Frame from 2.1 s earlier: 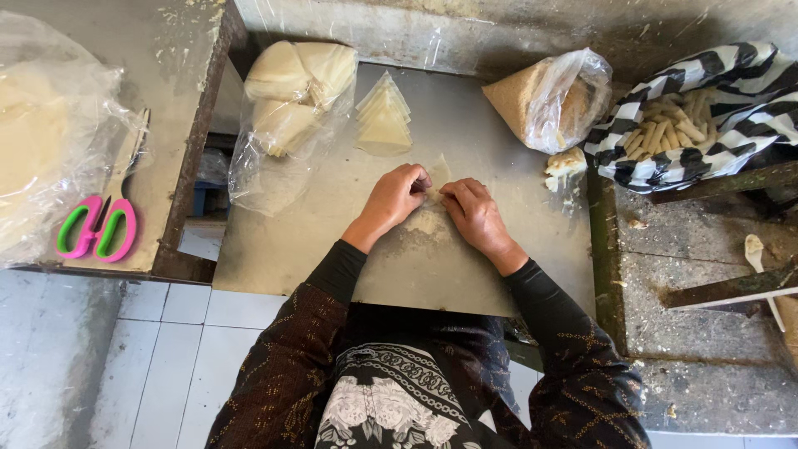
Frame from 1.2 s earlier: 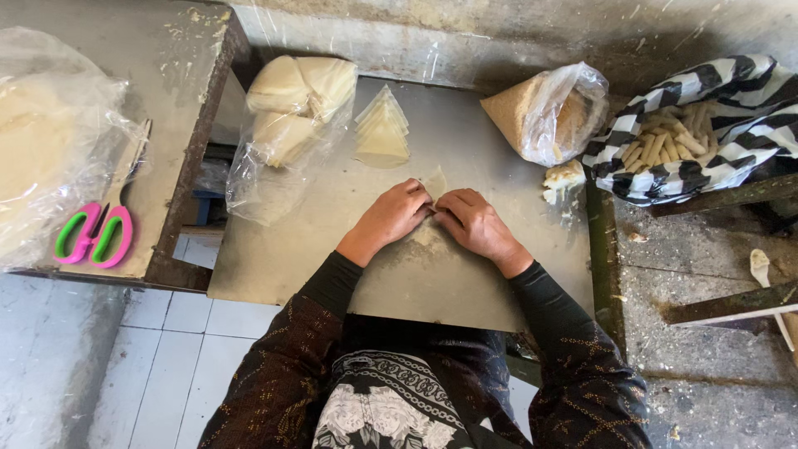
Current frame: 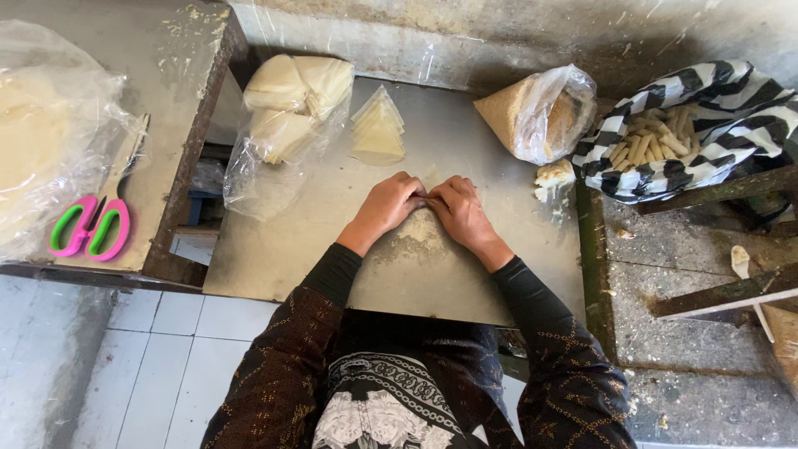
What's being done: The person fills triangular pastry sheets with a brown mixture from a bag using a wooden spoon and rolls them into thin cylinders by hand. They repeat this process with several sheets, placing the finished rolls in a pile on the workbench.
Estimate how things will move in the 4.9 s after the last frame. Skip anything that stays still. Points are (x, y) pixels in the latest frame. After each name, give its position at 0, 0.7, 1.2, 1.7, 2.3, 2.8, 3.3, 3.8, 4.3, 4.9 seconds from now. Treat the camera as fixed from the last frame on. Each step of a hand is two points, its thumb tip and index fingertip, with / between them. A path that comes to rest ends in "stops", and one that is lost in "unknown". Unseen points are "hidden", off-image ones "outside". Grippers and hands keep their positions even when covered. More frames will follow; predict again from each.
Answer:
triangular pastry sheet: (426, 195) (427, 187) (428, 185) (429, 182) (425, 184) (419, 177) (427, 173) hidden hidden hidden
left hand: (424, 202)/(419, 193) (423, 186)/(416, 185) (422, 185)/(416, 184) (422, 184)/(414, 182) (420, 185)/(415, 181) (404, 164)/(401, 154) (351, 148)/(342, 139) (357, 153)/(346, 145) (357, 148)/(348, 143) (369, 140)/(363, 131)
right hand: (430, 201)/(432, 194) (430, 195)/(432, 189) (431, 193)/(432, 187) (434, 187)/(435, 180) (432, 188)/(434, 182) (418, 197)/(430, 165) (426, 183)/(430, 157) (544, 141)/(538, 134) (530, 153)/(524, 144) (392, 134)/(396, 133)

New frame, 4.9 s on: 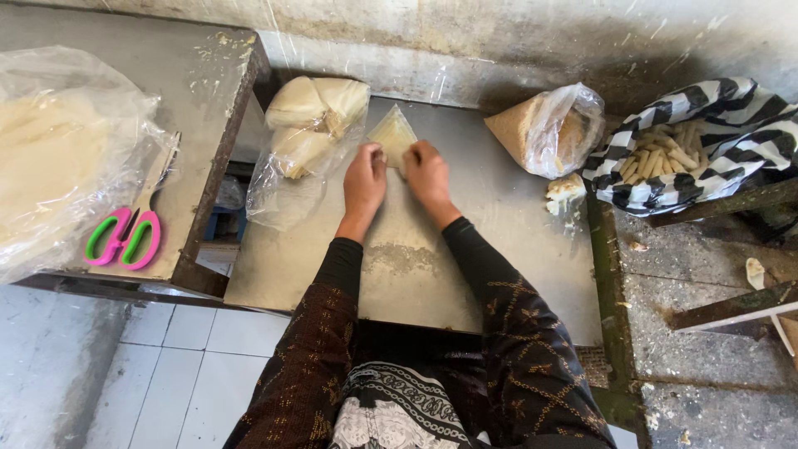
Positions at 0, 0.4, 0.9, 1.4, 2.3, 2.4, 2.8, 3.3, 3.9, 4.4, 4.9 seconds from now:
triangular pastry sheet: (395, 152) (477, 146) (454, 198) (456, 207) (455, 205) (454, 206) stops
small wooden spoon: hidden hidden hidden (568, 158) (570, 150) (575, 149) (566, 173) (473, 210) (476, 205) (593, 145) (567, 153)
left hand: (386, 155)/(381, 147) (403, 172)/(403, 164) (431, 191)/(428, 191) (433, 206)/(428, 202) (432, 206)/(428, 201) (431, 206)/(427, 201) (430, 207)/(426, 202) (429, 207)/(424, 202) (430, 209)/(425, 204) (431, 206)/(424, 200) (432, 202)/(429, 200)
right hand: (407, 150)/(411, 150) (480, 135)/(481, 139) (444, 218)/(445, 216) (561, 155)/(571, 157) (584, 161)/(577, 162) (591, 163)/(582, 164) (585, 188)/(575, 190) (489, 214)/(488, 210) (493, 211)/(492, 204) (604, 160)/(597, 162) (482, 226)/(480, 212)

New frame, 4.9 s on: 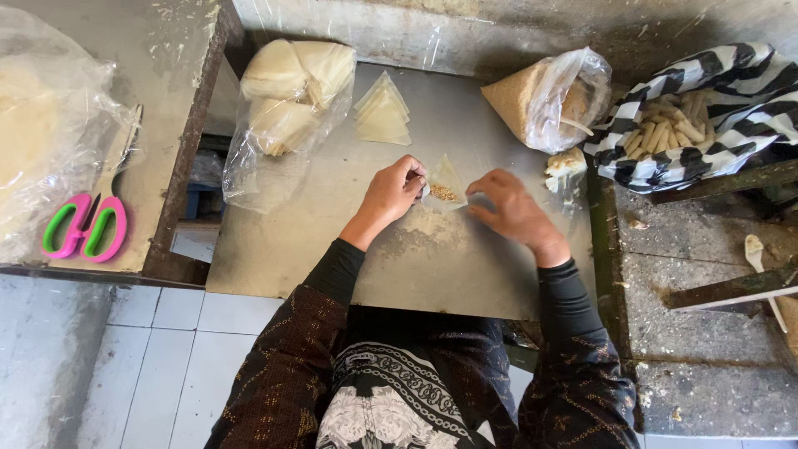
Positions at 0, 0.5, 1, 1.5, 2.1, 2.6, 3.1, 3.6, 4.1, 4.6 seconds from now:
left hand: (424, 178)/(421, 176) (426, 185)/(423, 176) (429, 191)/(427, 179) (427, 193)/(430, 188) (433, 198)/(431, 190) (433, 196)/(431, 188) (434, 186)/(432, 182) stops
right hand: (477, 205)/(475, 191) (462, 201)/(460, 194) (449, 198)/(448, 188) (444, 208)/(444, 193) (445, 211)/(444, 195) (445, 201)/(445, 190) (448, 190)/(447, 185) stops

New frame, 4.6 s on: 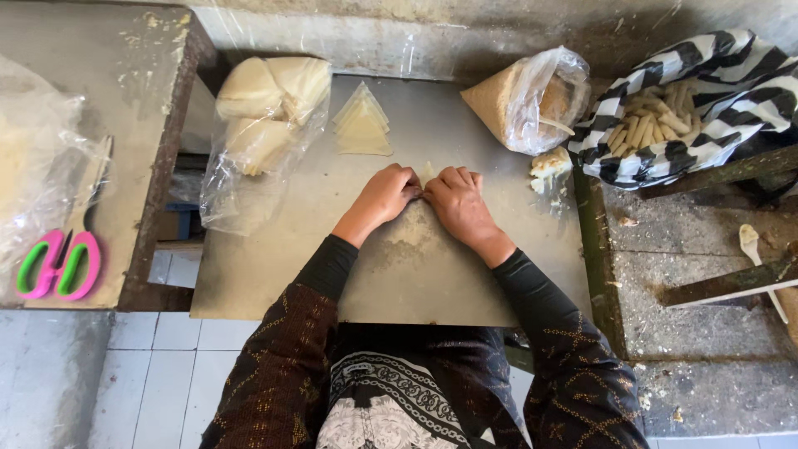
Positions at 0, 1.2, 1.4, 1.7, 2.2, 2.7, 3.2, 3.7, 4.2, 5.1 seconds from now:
triangular pastry sheet: (423, 190) (425, 187) (423, 186) (423, 183) (417, 192) (418, 180) (429, 173) (704, 110) hidden hidden
triangular pastry sheet: (363, 137) (363, 137) (363, 137) (363, 137) (363, 137) (363, 137) (363, 137) (363, 137) (363, 137) (450, 116)
left hand: (420, 192)/(414, 186) (418, 187)/(411, 184) (419, 183)/(411, 181) (419, 188)/(413, 181) (412, 190)/(406, 186) (337, 147)/(326, 139) (339, 149)/(324, 146) (337, 146)/(326, 143) (330, 134)/(319, 130) (361, 150)/(361, 139)
right hand: (427, 195)/(429, 191) (432, 190)/(431, 182) (434, 188)/(432, 181) (433, 185)/(430, 176) (427, 212)/(425, 188) (414, 194)/(420, 157) (434, 174)/(434, 166) (700, 113)/(700, 114) (384, 186)/(384, 169) (454, 105)/(457, 111)

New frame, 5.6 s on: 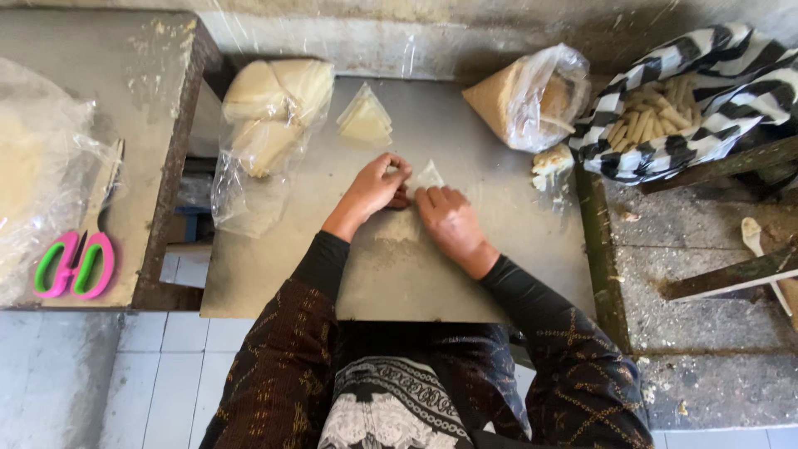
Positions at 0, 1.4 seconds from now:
left hand: (409, 168)/(408, 171) (407, 192)/(402, 180)
right hand: (427, 208)/(427, 203) (564, 121)/(561, 118)

